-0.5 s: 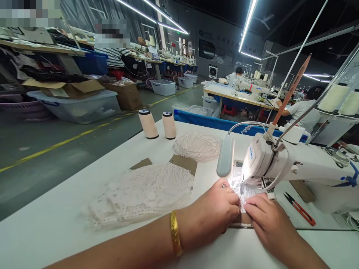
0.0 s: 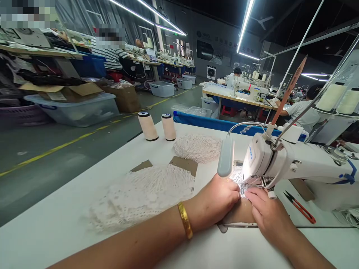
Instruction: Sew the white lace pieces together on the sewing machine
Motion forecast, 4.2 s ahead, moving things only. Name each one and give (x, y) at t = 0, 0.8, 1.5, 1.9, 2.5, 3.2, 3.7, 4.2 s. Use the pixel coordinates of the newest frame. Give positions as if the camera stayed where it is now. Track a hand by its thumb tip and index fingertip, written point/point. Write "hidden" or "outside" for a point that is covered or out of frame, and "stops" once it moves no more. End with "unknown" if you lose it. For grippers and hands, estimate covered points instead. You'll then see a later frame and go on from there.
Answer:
white lace piece: (239, 182) (234, 196) (231, 214) (235, 213) (237, 215) (238, 216) (239, 208) (242, 213)
left hand: (240, 195)/(237, 205) (232, 187)/(225, 197) (224, 207)/(227, 202) (239, 206)/(240, 203) (243, 203)/(239, 211) (243, 212)/(247, 212) (238, 200)/(238, 201) (241, 204)/(238, 216)
right hand: (258, 207)/(243, 195) (248, 210)/(236, 201) (242, 219)/(248, 228) (247, 208)/(245, 204) (248, 205)/(247, 209) (248, 206)/(247, 214) (249, 202)/(251, 210) (250, 206)/(244, 211)

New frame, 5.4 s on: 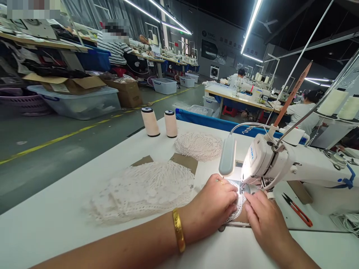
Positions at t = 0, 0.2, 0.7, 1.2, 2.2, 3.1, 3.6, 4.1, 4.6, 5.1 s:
white lace piece: (238, 203) (238, 202) (238, 193) (239, 194) (237, 190) (236, 180) (237, 190) (245, 209) (245, 205) (246, 203)
left hand: (233, 202)/(232, 209) (233, 229)/(230, 220) (232, 204)/(237, 204) (231, 203)/(236, 210) (234, 207)/(231, 218) (238, 194)/(235, 205) (232, 191)/(224, 200) (236, 203)/(229, 213) (233, 211)/(232, 220) (234, 205)/(233, 214)
right hand: (252, 204)/(242, 201) (248, 207)/(242, 203) (246, 200)/(244, 208) (247, 203)/(246, 214) (250, 209)/(241, 207) (250, 202)/(241, 200) (237, 223)/(229, 212) (257, 207)/(247, 202) (254, 214)/(244, 216) (255, 211)/(242, 208)

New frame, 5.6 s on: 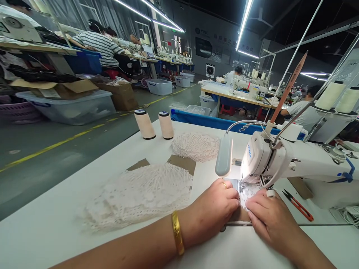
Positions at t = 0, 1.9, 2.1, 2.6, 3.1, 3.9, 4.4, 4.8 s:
white lace piece: (247, 195) (190, 144) (196, 147) (206, 147) (195, 147) stops
white lace piece: (143, 194) (143, 194) (143, 194) (143, 194) (143, 206) (141, 213) outside (229, 247)
left hand: (235, 205)/(237, 213) (191, 126)/(188, 123) (192, 130)/(189, 124) (205, 154)/(202, 134) (164, 214)/(159, 207) (160, 205)/(154, 212) (209, 218)/(211, 225) (223, 212)/(222, 212)
right hand: (253, 209)/(249, 217) (250, 206)/(242, 199) (250, 206)/(243, 199) (251, 206)/(242, 200) (251, 210)/(244, 202) (253, 209)/(243, 205) (252, 208)/(243, 203) (243, 219)/(235, 209)

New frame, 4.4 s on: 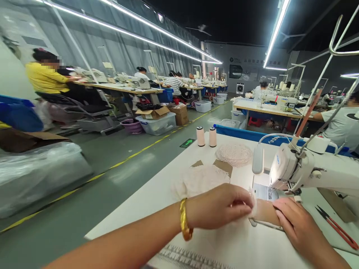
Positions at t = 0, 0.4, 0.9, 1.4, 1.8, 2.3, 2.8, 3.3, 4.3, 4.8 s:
white lace piece: (233, 213) (257, 233) (266, 237) (271, 235) (272, 236) (274, 236) (270, 233) (270, 227) (269, 220) (268, 213)
left hand: (245, 204)/(246, 211) (254, 209)/(252, 208) (264, 211)/(263, 210) (272, 209)/(269, 212) (273, 210)/(268, 217) (277, 210)/(273, 209) (270, 205)/(264, 211) (268, 205)/(265, 214) (265, 205)/(267, 210) (255, 196)/(266, 205)
right hand: (280, 212)/(271, 206) (271, 219)/(264, 209) (280, 223)/(281, 223) (276, 212)/(278, 216) (276, 208)/(275, 214) (277, 208)/(278, 217) (276, 205)/(276, 212) (276, 203)/(273, 205) (280, 204)/(271, 201) (282, 209)/(273, 203)

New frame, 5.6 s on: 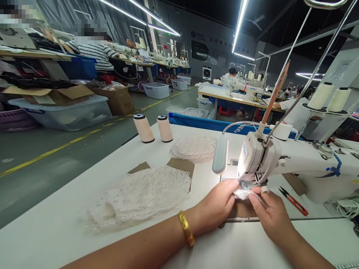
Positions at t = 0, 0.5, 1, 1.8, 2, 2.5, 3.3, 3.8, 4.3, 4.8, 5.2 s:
white lace piece: (242, 194) (242, 194) (243, 197) (242, 192) (242, 193) (241, 194) (240, 187) (238, 185) (234, 177) (235, 186) (239, 214)
left hand: (230, 195)/(235, 201) (241, 205)/(238, 207) (239, 208)/(236, 217) (234, 204)/(236, 213) (238, 198)/(238, 208) (234, 210)/(237, 220) (236, 196)/(235, 203) (233, 204)/(237, 213) (234, 192)/(236, 200) (237, 203)/(224, 208) (230, 200)/(228, 210)
right hand: (253, 196)/(247, 197) (252, 195)/(248, 198) (250, 203)/(249, 209) (247, 204)/(249, 213) (242, 207)/(240, 197) (249, 212)/(241, 218) (253, 203)/(241, 204) (254, 207)/(243, 211) (255, 202)/(240, 196) (250, 204)/(237, 198) (255, 207)/(245, 212)

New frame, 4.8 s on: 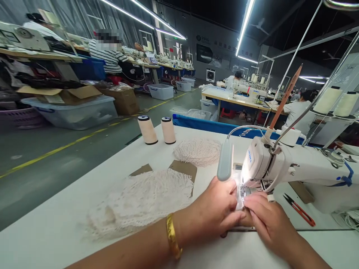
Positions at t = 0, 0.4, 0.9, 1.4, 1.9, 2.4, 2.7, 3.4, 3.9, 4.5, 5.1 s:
white lace piece: (239, 191) (243, 222) (243, 219) (242, 209) (242, 200) (239, 189) (238, 181) (234, 193) (219, 236) (235, 244) (240, 246)
left hand: (241, 210)/(227, 215) (234, 206)/(232, 217) (239, 214)/(240, 221) (236, 204)/(240, 209) (234, 222)/(232, 236) (235, 207)/(234, 218) (238, 199)/(239, 206) (232, 218)/(225, 213) (219, 205)/(215, 201) (232, 208)/(233, 219) (238, 208)/(250, 212)
right hand: (255, 211)/(241, 205) (259, 214)/(249, 219) (258, 217)/(246, 221) (259, 212)/(244, 209) (257, 223)/(244, 226) (257, 213)/(242, 207) (257, 208)/(243, 197) (247, 220)/(234, 207) (238, 251)/(225, 253) (247, 222)/(245, 220) (251, 218)/(251, 227)

